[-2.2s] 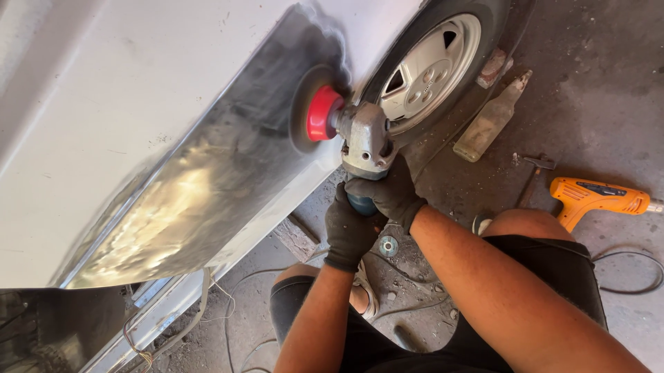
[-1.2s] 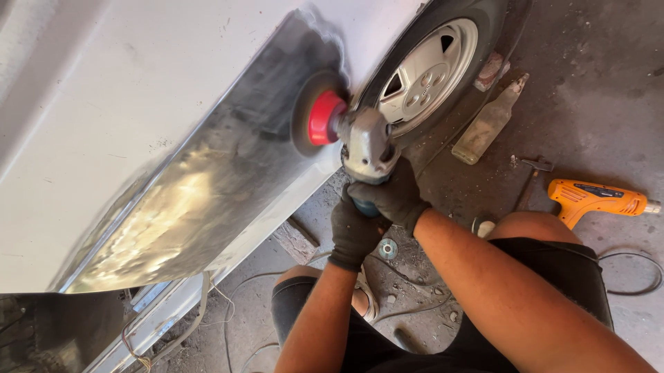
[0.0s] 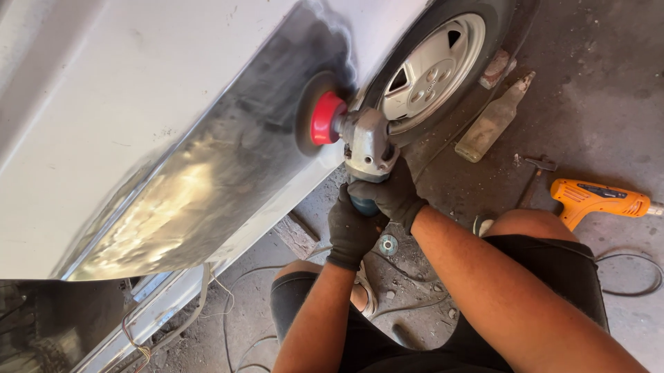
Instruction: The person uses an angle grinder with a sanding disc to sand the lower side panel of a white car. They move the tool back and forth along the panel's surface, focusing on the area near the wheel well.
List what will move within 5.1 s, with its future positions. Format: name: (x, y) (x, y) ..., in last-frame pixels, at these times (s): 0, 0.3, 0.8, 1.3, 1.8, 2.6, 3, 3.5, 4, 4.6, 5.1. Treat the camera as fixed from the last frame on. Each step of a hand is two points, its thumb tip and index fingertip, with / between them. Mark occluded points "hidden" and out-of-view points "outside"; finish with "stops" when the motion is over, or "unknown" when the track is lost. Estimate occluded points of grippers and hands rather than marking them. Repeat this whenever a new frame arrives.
angle grinder with red sanding disc: (366, 142) (359, 156) (367, 155) (364, 146) (366, 139) (362, 147) (364, 144) (361, 159) (355, 177) (364, 173) (382, 163)
left hand: (378, 202)/(355, 192) (376, 206)/(356, 202) (380, 201)/(363, 200) (370, 202)/(351, 195) (374, 178)/(365, 184) (375, 205)/(354, 198) (373, 189)/(358, 187) (371, 214)/(348, 202) (381, 233)/(357, 226) (391, 242)/(364, 227) (389, 229)/(365, 211)
right hand: (346, 191)/(361, 150) (346, 199)/(359, 164) (354, 196)/(367, 166) (345, 188)/(363, 151) (353, 183)/(367, 150) (348, 183)/(359, 153) (346, 193)/(365, 157) (338, 198)/(350, 167) (346, 218)/(353, 192) (358, 217)/(364, 193) (355, 205)/(362, 183)

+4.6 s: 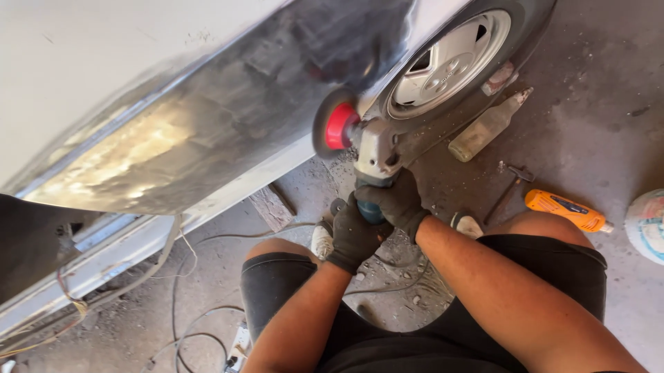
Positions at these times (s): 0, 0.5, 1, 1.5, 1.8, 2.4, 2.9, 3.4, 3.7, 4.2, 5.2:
angle grinder with red sanding disc: (375, 147) (397, 139) (377, 163) (391, 159) (402, 153) (379, 168) (439, 119) (379, 160) (383, 151) (376, 163) (309, 181)
left hand: (390, 220)/(364, 202) (390, 207)/(367, 186) (385, 225)/(362, 206) (398, 225)/(376, 204) (405, 219)/(384, 197) (398, 227)/(376, 209) (416, 202)/(395, 173) (409, 228)/(382, 205) (394, 222)/(371, 202) (393, 231)/(369, 212) (360, 202)/(347, 188)
right hand: (361, 190)/(369, 168) (362, 176)/(373, 156) (362, 197)/(370, 175) (369, 191)/(380, 178) (377, 188)/(390, 169) (367, 203)/(374, 185) (388, 156)/(398, 145) (366, 198)/(376, 179) (359, 190)/(368, 165) (366, 200)/(373, 178) (309, 191)/(316, 173)

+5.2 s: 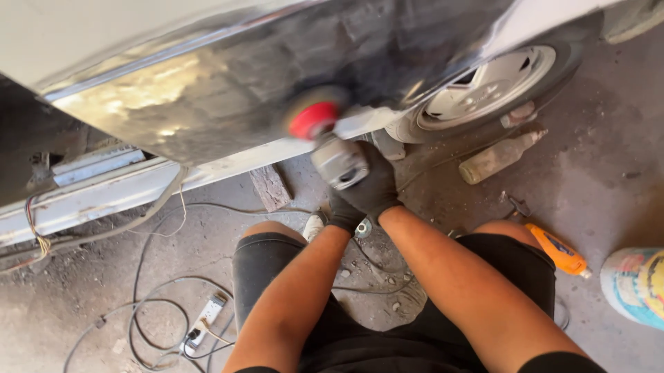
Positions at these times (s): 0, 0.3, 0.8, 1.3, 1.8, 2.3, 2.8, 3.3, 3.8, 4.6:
angle grinder with red sanding disc: (337, 161) (401, 146) (341, 164) (337, 174) (386, 161) (383, 166) (401, 164) (397, 163) (386, 160) (395, 133)
left hand: (380, 194)/(368, 178) (371, 187)/(363, 171) (367, 172)/(366, 158) (323, 172)/(335, 169) (373, 196)/(369, 177) (392, 204)/(372, 169) (404, 200)/(385, 174) (395, 199)/(382, 174) (387, 202)/(371, 176) (393, 170)/(379, 144)
right hand: (339, 170)/(353, 153) (359, 163)/(384, 151) (326, 179)/(343, 157) (323, 190)/(335, 164) (357, 192)/(384, 157) (366, 196)/(379, 167) (375, 207)/(392, 161) (368, 201)/(389, 156) (363, 201)/(381, 158) (360, 155)/(392, 139)

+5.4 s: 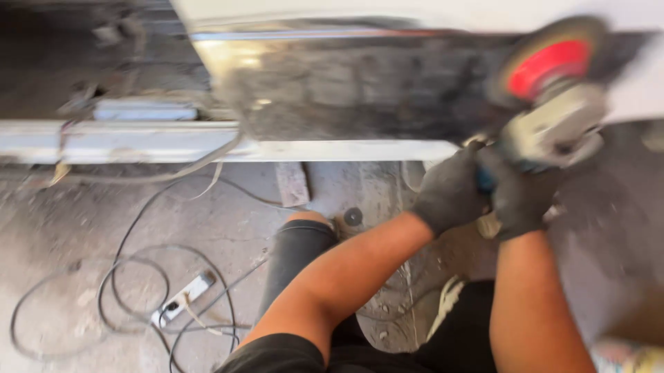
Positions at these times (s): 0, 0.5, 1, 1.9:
angle grinder with red sanding disc: (555, 126) (239, 161) (420, 142) (427, 179)
left hand: (483, 185)/(477, 124) (326, 154)/(312, 147) (373, 138)/(377, 152) (444, 194)/(466, 177)
right hand: (490, 148)/(524, 128) (356, 163)/(380, 133) (402, 166)/(431, 144) (450, 187)/(467, 175)

